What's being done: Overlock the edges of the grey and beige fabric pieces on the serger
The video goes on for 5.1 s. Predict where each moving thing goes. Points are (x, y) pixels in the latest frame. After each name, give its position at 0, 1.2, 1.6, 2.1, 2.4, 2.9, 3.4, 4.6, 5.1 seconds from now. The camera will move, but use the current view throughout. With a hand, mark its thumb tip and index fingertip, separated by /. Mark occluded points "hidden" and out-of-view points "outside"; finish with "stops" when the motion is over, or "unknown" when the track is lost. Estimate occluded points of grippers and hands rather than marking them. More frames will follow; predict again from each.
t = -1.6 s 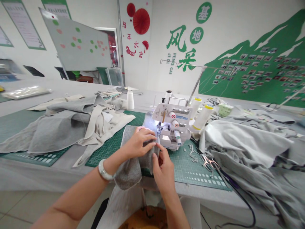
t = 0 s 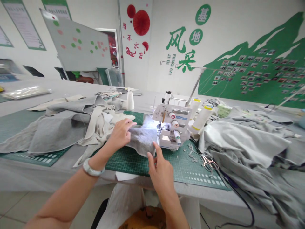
grey fabric piece: (140, 139) (137, 139) (137, 138) (135, 137) (135, 136) (135, 135) (134, 134) (139, 146) (140, 146)
left hand: (128, 132)/(138, 126) (152, 138)/(155, 136) (152, 138)/(155, 135) (152, 137)/(156, 138) (153, 138)/(157, 137) (152, 135)/(156, 135) (152, 134)/(153, 134) unknown
right hand: (150, 154)/(153, 143) (150, 155)/(155, 144) (150, 155)/(156, 144) (149, 154)/(155, 142) (149, 152)/(156, 141) (148, 149)/(155, 138) (147, 152)/(154, 139) (150, 146)/(149, 138) (150, 146)/(149, 138)

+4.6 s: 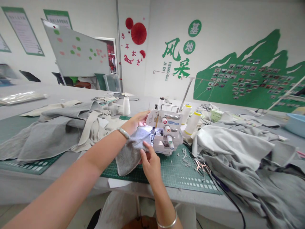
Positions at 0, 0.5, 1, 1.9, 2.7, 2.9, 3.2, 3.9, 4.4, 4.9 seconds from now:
grey fabric piece: (132, 151) (133, 151) (132, 151) (131, 169) (133, 166) (129, 171) (129, 175) (128, 175) (129, 170) (130, 169)
right hand: (143, 151)/(143, 143) (143, 151)/(142, 143) (142, 151)/(142, 143) (144, 166)/(143, 157) (132, 175)/(134, 169) (132, 179)/(132, 168) (134, 191)/(131, 181) (145, 156)/(147, 145) (145, 153)/(147, 145) (145, 153)/(147, 145)

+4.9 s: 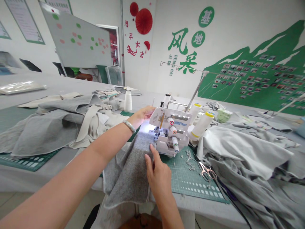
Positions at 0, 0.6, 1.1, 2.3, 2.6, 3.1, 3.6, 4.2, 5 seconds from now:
grey fabric piece: (130, 172) (130, 171) (128, 179) (130, 177) (129, 178) (129, 175) (129, 176) (127, 174) (127, 169)
left hand: (165, 109)/(164, 113) (154, 112)/(154, 116) (150, 143)/(154, 139) (150, 143)/(154, 142) (150, 143)/(154, 142) (150, 142)/(154, 139) (149, 144)/(153, 143) (149, 144)/(152, 143) (149, 145)/(153, 146)
right hand: (148, 156)/(150, 146) (147, 157)/(150, 146) (150, 162)/(150, 147) (148, 166)/(151, 148) (147, 165)/(151, 147) (148, 164)/(151, 147) (148, 165)/(151, 148) (146, 166)/(150, 147) (145, 165)/(149, 147)

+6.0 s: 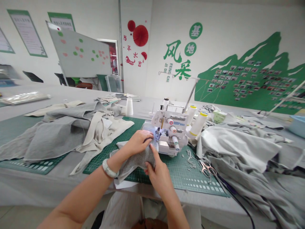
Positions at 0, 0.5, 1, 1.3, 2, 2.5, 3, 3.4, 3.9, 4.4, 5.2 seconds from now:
grey fabric piece: (135, 160) (135, 158) (135, 157) (134, 156) (135, 153) (135, 151) (134, 151) (134, 150) (133, 150) (133, 153) (139, 148)
left hand: (152, 140)/(155, 139) (152, 139)/(155, 141) (154, 140)/(156, 142) (152, 139)/(156, 140) (154, 138)/(156, 140) (152, 137)/(156, 137) (153, 137)/(156, 139) (152, 136)/(155, 137) (150, 135)/(153, 136) (150, 137)/(151, 137) (166, 113)/(166, 116)
right hand: (149, 163)/(151, 146) (148, 163)/(149, 145) (148, 164)/(150, 146) (147, 164)/(150, 146) (144, 164)/(148, 145) (144, 164)/(148, 145) (143, 162)/(147, 144) (144, 162)/(147, 144) (145, 161)/(148, 143) (149, 158)/(147, 145) (147, 146)/(148, 146)

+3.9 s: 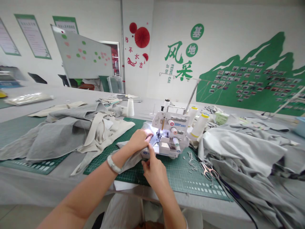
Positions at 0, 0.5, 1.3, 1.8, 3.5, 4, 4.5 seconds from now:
grey fabric piece: (133, 151) (134, 154) (139, 150) (139, 149) (138, 183) (137, 186) (139, 177)
left hand: (151, 136)/(154, 137) (150, 138)/(151, 138) (167, 114)/(166, 118) (165, 111)/(165, 117) (154, 149)/(158, 145) stops
right hand: (146, 163)/(149, 145) (150, 160)/(147, 147) (147, 148)/(149, 148) (148, 148)/(149, 148) (146, 198)/(143, 193) unknown

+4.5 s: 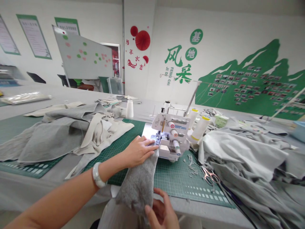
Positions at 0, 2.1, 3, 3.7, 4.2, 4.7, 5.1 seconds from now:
grey fabric piece: (138, 181) (140, 175) (137, 186) (138, 184) (139, 186) (138, 183) (139, 181)
left hand: (154, 153)/(159, 148) (155, 119)/(154, 122) (152, 147)/(157, 148) (153, 147)/(158, 147) stops

